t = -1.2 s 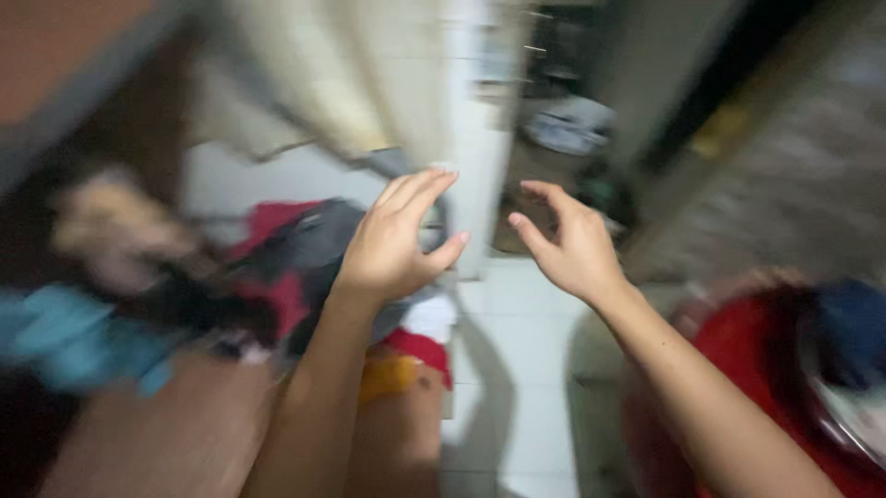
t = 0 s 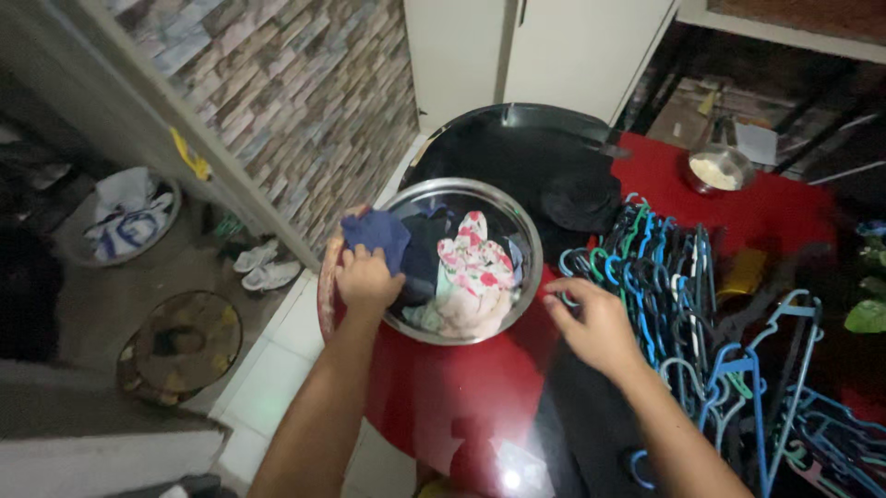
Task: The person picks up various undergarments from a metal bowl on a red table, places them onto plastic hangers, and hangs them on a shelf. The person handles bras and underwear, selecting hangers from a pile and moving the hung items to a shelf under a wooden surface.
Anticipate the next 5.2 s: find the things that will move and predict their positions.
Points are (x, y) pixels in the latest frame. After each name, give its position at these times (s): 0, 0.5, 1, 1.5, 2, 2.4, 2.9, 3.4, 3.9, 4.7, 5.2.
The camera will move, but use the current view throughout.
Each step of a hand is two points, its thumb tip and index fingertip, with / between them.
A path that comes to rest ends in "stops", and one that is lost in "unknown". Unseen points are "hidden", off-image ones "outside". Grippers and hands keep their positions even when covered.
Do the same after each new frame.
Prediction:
navy blue underwear: (377, 241) (424, 198) (480, 234) (486, 262) (491, 257) (481, 253) (482, 249) (483, 271) (481, 263) hidden hidden
left hand: (400, 277)/(377, 253) (399, 147)/(422, 145) (506, 267)/(498, 209) (494, 197)/(504, 200) (444, 178)/(517, 166) (503, 202)/(494, 210) (471, 203)/(488, 199) (504, 205)/(480, 220) (516, 225)/(504, 229) (506, 219)/(484, 227) (523, 251)/(528, 258)
right hand: (550, 299)/(550, 287) (429, 221)/(467, 150) (461, 193)/(462, 176) (509, 281)/(506, 221) (500, 266)/(467, 251) (462, 263)/(455, 247) (502, 246)/(479, 243) (476, 276)/(463, 277) (495, 257)/(472, 231) (454, 272)/(447, 259) (451, 296)/(455, 286)

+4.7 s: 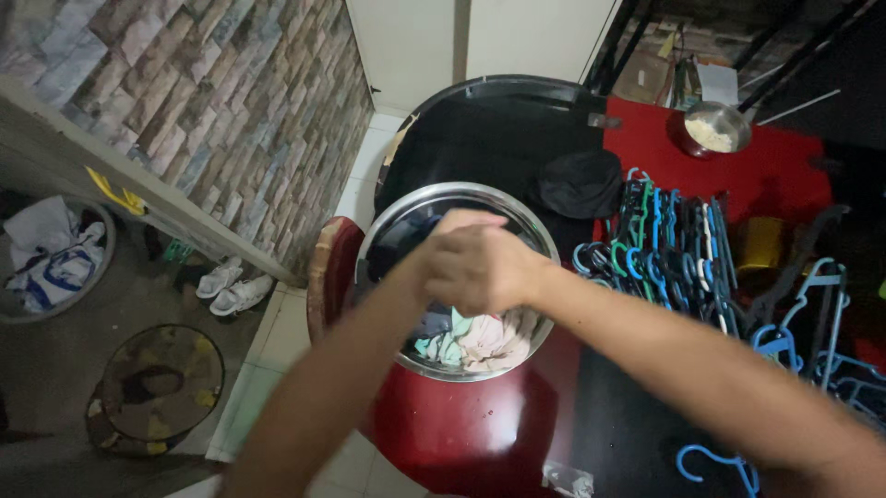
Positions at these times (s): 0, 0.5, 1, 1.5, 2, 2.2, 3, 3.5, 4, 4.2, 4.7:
navy blue underwear: hidden hidden hidden (487, 238) (472, 252) (476, 233) (599, 195) (550, 193) (627, 219) (594, 211) (533, 195)
left hand: (498, 222)/(476, 234) (520, 254)/(526, 261) (529, 229)/(531, 233) (443, 253)/(458, 201) (481, 180)/(476, 182) (484, 159)/(474, 166) (454, 217)/(453, 175) (357, 198)/(417, 175) (626, 108)/(579, 115) outside (387, 168)/(410, 130)
right hand: (456, 301)/(448, 288) (455, 327)/(459, 315) (456, 316)/(445, 304) (530, 227)/(529, 218) (510, 234)/(517, 222) (538, 188)/(534, 190) (775, 167)/(764, 125) (708, 197)/(718, 130) (665, 146)/(647, 111) (605, 230)/(593, 192) (665, 220)/(676, 145)

